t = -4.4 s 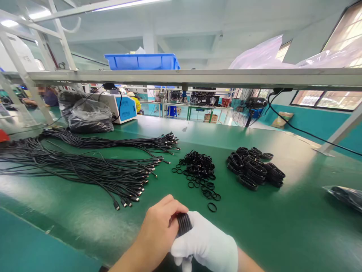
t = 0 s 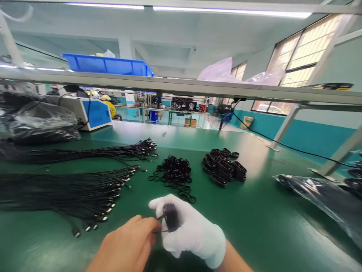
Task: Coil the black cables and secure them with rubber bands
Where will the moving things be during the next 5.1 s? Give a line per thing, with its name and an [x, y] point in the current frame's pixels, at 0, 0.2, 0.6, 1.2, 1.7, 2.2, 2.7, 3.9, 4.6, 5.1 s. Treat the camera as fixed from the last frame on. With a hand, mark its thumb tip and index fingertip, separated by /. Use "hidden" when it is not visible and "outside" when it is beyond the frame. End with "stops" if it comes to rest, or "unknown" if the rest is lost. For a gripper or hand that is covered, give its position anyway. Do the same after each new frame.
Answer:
black USB cable: [171, 217] [173, 216] [171, 217] [162, 227] [158, 224] [152, 220] [153, 220] [152, 217] [152, 225] [155, 219]
left hand: [148, 234]/[157, 247] [149, 228]/[158, 237] [164, 224]/[163, 213] [152, 216]/[168, 212] [152, 209]/[159, 209] [155, 204]/[155, 199] [157, 219]/[151, 225] [144, 210]/[153, 206] [146, 218]/[156, 203] [150, 226]/[154, 229]
right hand: [164, 257]/[158, 216] [169, 252]/[162, 216] [167, 247]/[160, 215] [168, 205]/[149, 228] [166, 203]/[147, 221] [151, 219]/[147, 210] [145, 238]/[147, 217] [148, 235]/[146, 213] [161, 217]/[139, 230] [150, 245]/[149, 205]

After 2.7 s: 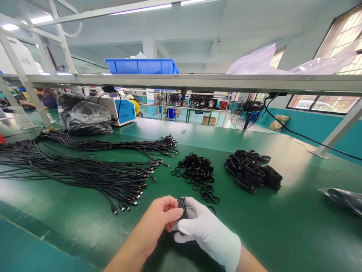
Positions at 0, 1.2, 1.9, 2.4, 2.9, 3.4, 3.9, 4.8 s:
black USB cable: [182, 210] [179, 207] [182, 214] [183, 209] [185, 211] [186, 222] [179, 215] [208, 175]
left hand: [185, 209]/[179, 214] [170, 199]/[178, 197] [176, 207]/[183, 194] [178, 215]/[182, 218] [171, 213]/[178, 214] [176, 205]/[183, 197] [176, 201]/[179, 198] [172, 192]/[171, 195]
right hand: [177, 225]/[174, 206] [179, 222]/[173, 203] [191, 208]/[170, 216] [182, 231]/[176, 195] [186, 226]/[180, 193] [192, 215]/[167, 222] [176, 230]/[169, 214] [207, 180]/[212, 169]

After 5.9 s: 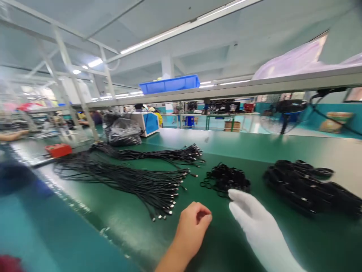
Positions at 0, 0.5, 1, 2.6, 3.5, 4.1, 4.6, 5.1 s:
black USB cable: hidden hidden [222, 250] [245, 220] [269, 213] [259, 239] [252, 227] [253, 245]
left hand: [207, 216]/[211, 218] [142, 206]/[147, 204] [211, 246]/[217, 245] [225, 168]/[220, 172] unknown
right hand: [233, 203]/[233, 193] [218, 223]/[214, 213] [218, 259]/[214, 271] [255, 230]/[223, 229] [265, 186]/[254, 183] [278, 232]/[243, 220] [255, 219]/[239, 213] [274, 244]/[247, 235]

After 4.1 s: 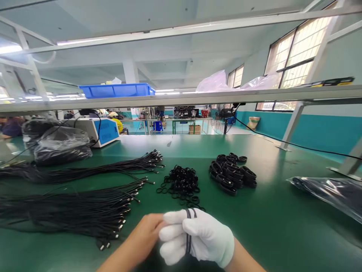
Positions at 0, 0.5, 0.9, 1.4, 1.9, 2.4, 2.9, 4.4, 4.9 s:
black USB cable: [188, 236] [185, 226] [184, 244] [180, 234] [176, 252] [175, 235] [167, 266] [172, 268] outside
left hand: [168, 218]/[168, 235] [166, 251]/[165, 260] [162, 228]/[168, 237] [166, 253]/[166, 258] [156, 243]/[164, 250] [161, 258]/[163, 264] [158, 243]/[157, 238] unknown
right hand: [190, 227]/[172, 224] [181, 220]/[174, 217] [186, 240]/[173, 238] [171, 231]/[164, 225] unknown

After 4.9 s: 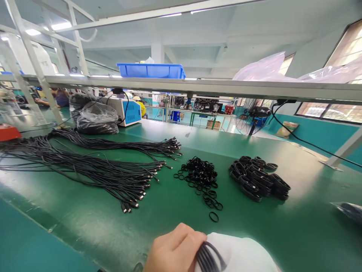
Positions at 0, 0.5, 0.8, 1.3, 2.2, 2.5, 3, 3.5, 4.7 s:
black USB cable: [208, 258] [191, 250] [189, 246] [190, 230] [183, 231] [184, 228] [235, 191] [217, 197] [193, 214]
black rubber band: hidden hidden hidden hidden hidden hidden hidden [193, 197] [180, 217]
left hand: [193, 245]/[208, 242] [182, 234]/[198, 238] [184, 229]/[196, 239] [186, 218]/[188, 211] [171, 223]/[186, 223] [175, 221]/[186, 220] [197, 204]/[198, 205] [193, 197]/[190, 205] [176, 226]/[187, 202]

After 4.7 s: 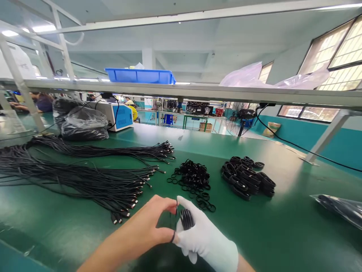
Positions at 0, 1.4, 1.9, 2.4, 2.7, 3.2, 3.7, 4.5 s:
black USB cable: [187, 220] [194, 220] [192, 220] [174, 220] [178, 215] [179, 226] [178, 227] [177, 219]
black rubber band: [174, 224] [182, 231] [184, 222] hidden hidden hidden hidden hidden
left hand: [170, 235]/[181, 208] [176, 228]/[178, 237] [182, 217]/[179, 209] [179, 209]/[181, 202] [175, 202]/[173, 211] [173, 207]/[172, 218] [167, 216]/[178, 213] [168, 208]/[175, 207]
right hand: [172, 240]/[181, 200] [195, 256]/[184, 218] [189, 243]/[179, 213] [181, 215]/[170, 211] [175, 227]/[171, 207] [184, 224]/[169, 219] [176, 242]/[167, 224] [175, 241]/[167, 216]

